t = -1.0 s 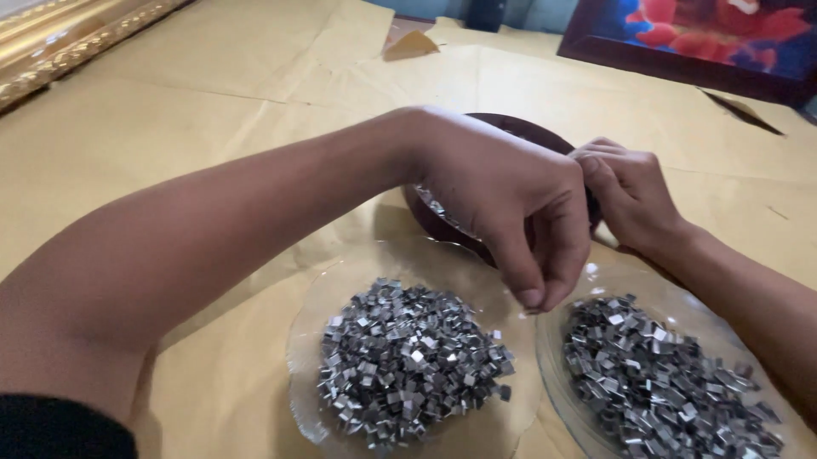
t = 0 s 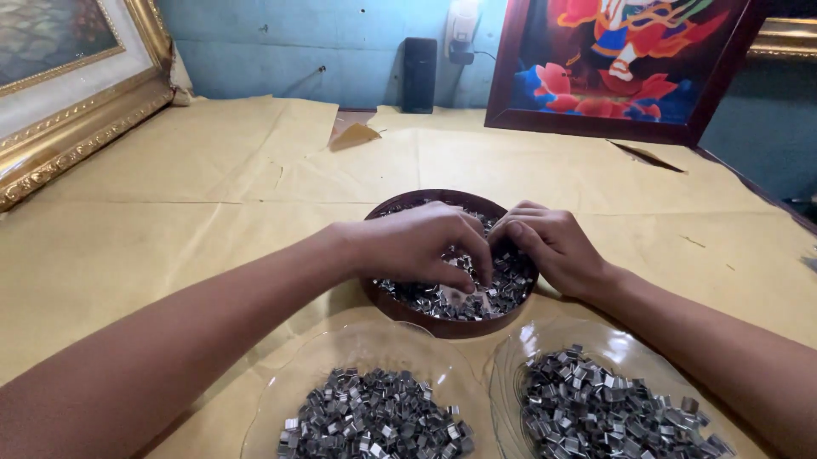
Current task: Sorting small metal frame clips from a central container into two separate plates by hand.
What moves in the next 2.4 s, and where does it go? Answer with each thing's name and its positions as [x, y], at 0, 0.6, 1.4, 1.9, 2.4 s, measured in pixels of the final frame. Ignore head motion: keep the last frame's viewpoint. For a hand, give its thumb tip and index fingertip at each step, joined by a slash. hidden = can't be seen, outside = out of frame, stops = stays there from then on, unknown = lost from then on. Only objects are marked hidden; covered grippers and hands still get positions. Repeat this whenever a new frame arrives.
left hand: [477, 291]/[488, 286] [473, 296]/[481, 292] [481, 272]/[490, 276] [476, 281]/[499, 282] [456, 278]/[467, 279]

